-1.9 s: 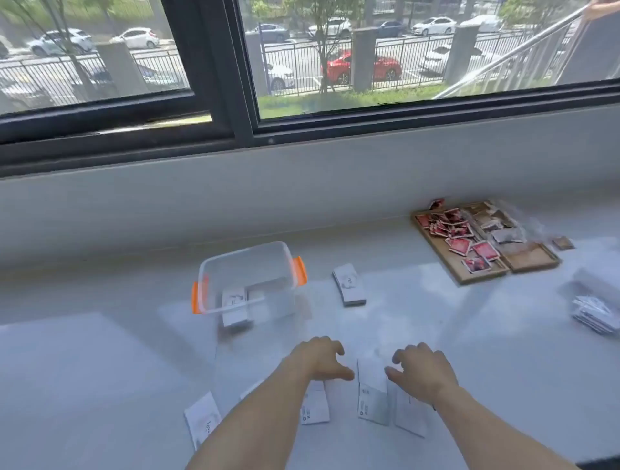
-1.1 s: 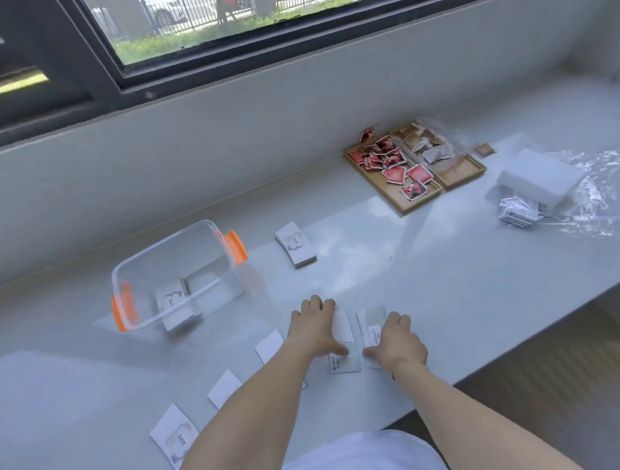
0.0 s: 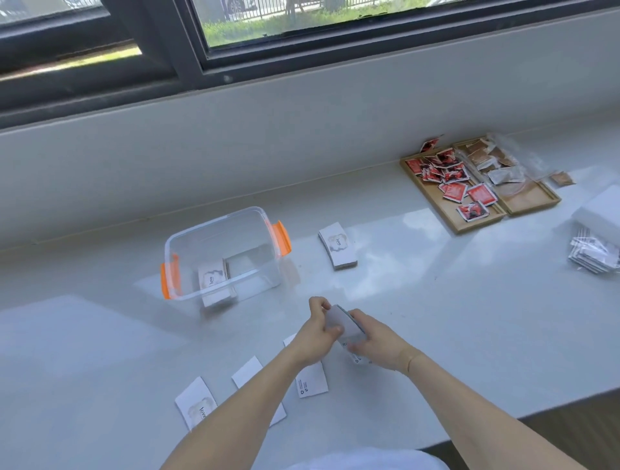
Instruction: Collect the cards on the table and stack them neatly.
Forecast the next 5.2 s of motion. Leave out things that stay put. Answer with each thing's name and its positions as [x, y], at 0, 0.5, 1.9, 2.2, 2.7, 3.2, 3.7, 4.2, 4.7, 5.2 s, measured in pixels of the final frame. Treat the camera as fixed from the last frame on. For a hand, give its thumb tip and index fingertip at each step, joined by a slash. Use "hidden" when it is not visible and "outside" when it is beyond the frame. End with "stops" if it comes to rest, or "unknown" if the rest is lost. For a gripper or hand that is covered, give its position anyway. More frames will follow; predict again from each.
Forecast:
stack of white cards: [348, 332] [346, 322] [345, 329] [344, 329] [351, 328] [306, 338] [296, 344] stops
white card: [309, 373] [309, 373] [301, 318] [331, 322] hidden hidden hidden hidden hidden hidden
white card with emblem: [254, 383] [254, 383] [254, 383] [254, 383] [254, 383] [254, 383] [254, 383] [252, 399] [237, 347] [277, 340]
left hand: [337, 325]/[331, 309] [339, 317]/[338, 337] [280, 319]/[289, 314] [312, 328]/[333, 317] [342, 336]/[354, 322] [297, 340]/[300, 332] [262, 391]/[268, 342] [256, 392]/[264, 369] [230, 344]/[234, 341] [272, 355]/[294, 331]
right hand: [350, 338]/[342, 326] [377, 334]/[350, 318] [341, 346]/[345, 306] [345, 351]/[346, 307] [365, 346]/[354, 320] [334, 337]/[314, 328] [312, 349]/[304, 331] [305, 354]/[294, 320] [302, 355]/[292, 310] [305, 356]/[291, 308]

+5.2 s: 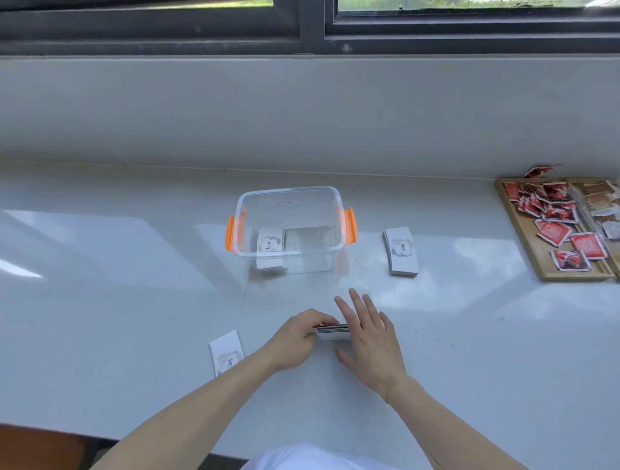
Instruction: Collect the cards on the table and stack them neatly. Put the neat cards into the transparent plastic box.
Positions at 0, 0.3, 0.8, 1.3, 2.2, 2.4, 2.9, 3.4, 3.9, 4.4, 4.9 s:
stack of white cards: [334, 332] [340, 333] [334, 333] [335, 334] [334, 333] [335, 333] [335, 334] [349, 322] [364, 325] [391, 293] [403, 244]
white card with emblem: [228, 357] [228, 357] [228, 357] [230, 371] [324, 327] hidden hidden hidden hidden hidden hidden
left hand: [309, 336]/[336, 321] [333, 352]/[352, 326] [280, 356]/[301, 321] [220, 367]/[241, 347] [310, 330]/[330, 322] [323, 342]/[344, 324] [336, 340]/[332, 329] [329, 329]/[350, 305] [353, 346]/[363, 302] [380, 292]/[380, 278] [397, 244]/[391, 235]
right hand: [338, 349]/[340, 298] [338, 350]/[342, 302] [345, 340]/[339, 307] [344, 342]/[338, 307] [344, 347]/[337, 301] [343, 346]/[338, 301] [359, 342]/[344, 325] [339, 329]/[347, 329] [354, 337]/[358, 326] [394, 296]/[401, 283] [407, 243]/[415, 235]

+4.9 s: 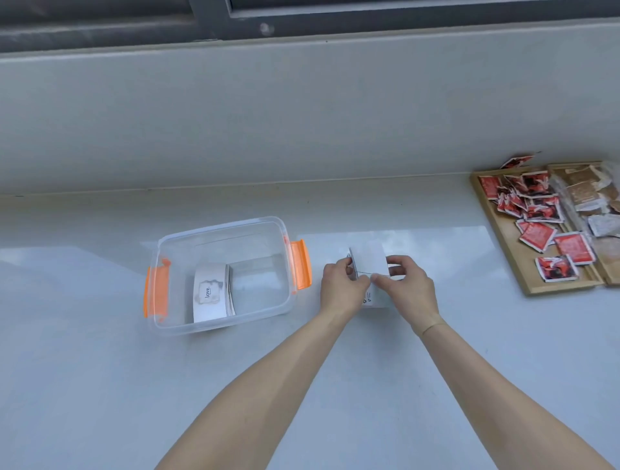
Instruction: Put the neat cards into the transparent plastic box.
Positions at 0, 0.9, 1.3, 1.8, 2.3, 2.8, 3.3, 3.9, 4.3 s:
stack of white cards: [370, 274] [372, 282] [361, 328] [299, 418] [284, 410] [279, 411] [281, 409] [283, 415] [306, 412]
left hand: [363, 276]/[356, 262] [367, 292]/[366, 291] [359, 349]/[342, 326] [287, 403]/[282, 393] [277, 395]/[272, 400] [196, 415]/[211, 381] [228, 397]/[235, 368] [277, 437]/[282, 385] [278, 429]/[283, 397]
right hand: [374, 274]/[383, 262] [368, 291]/[374, 284] [371, 348]/[368, 322] [321, 430]/[299, 405] [302, 428]/[288, 402] [288, 434]/[296, 407] [286, 430]/[297, 407] [289, 431]/[297, 406] [351, 431]/[373, 365]

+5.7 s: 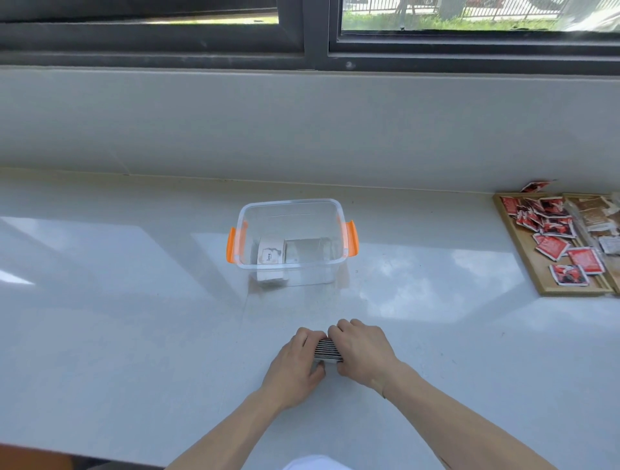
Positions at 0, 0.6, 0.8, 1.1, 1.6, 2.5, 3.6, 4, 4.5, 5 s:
stack of white cards: [327, 349] [339, 340] [340, 340] [338, 340] [345, 339] [296, 250] [315, 251] [316, 250] stops
left hand: [321, 361]/[324, 338] [331, 355]/[339, 315] [334, 358]/[339, 314] [340, 353]/[322, 297] [341, 363]/[333, 312] [289, 252]/[290, 244] [312, 248]/[310, 257] [311, 250]/[312, 257] [311, 249]/[309, 253] [314, 253]/[307, 254]
right hand: [343, 355]/[339, 339] [337, 356]/[337, 330] [337, 355]/[336, 329] [337, 355]/[338, 330] [339, 355]/[338, 330] [340, 222]/[349, 202] [307, 226]/[322, 194] [309, 229]/[326, 194] [313, 233]/[340, 201] [307, 245]/[339, 201]

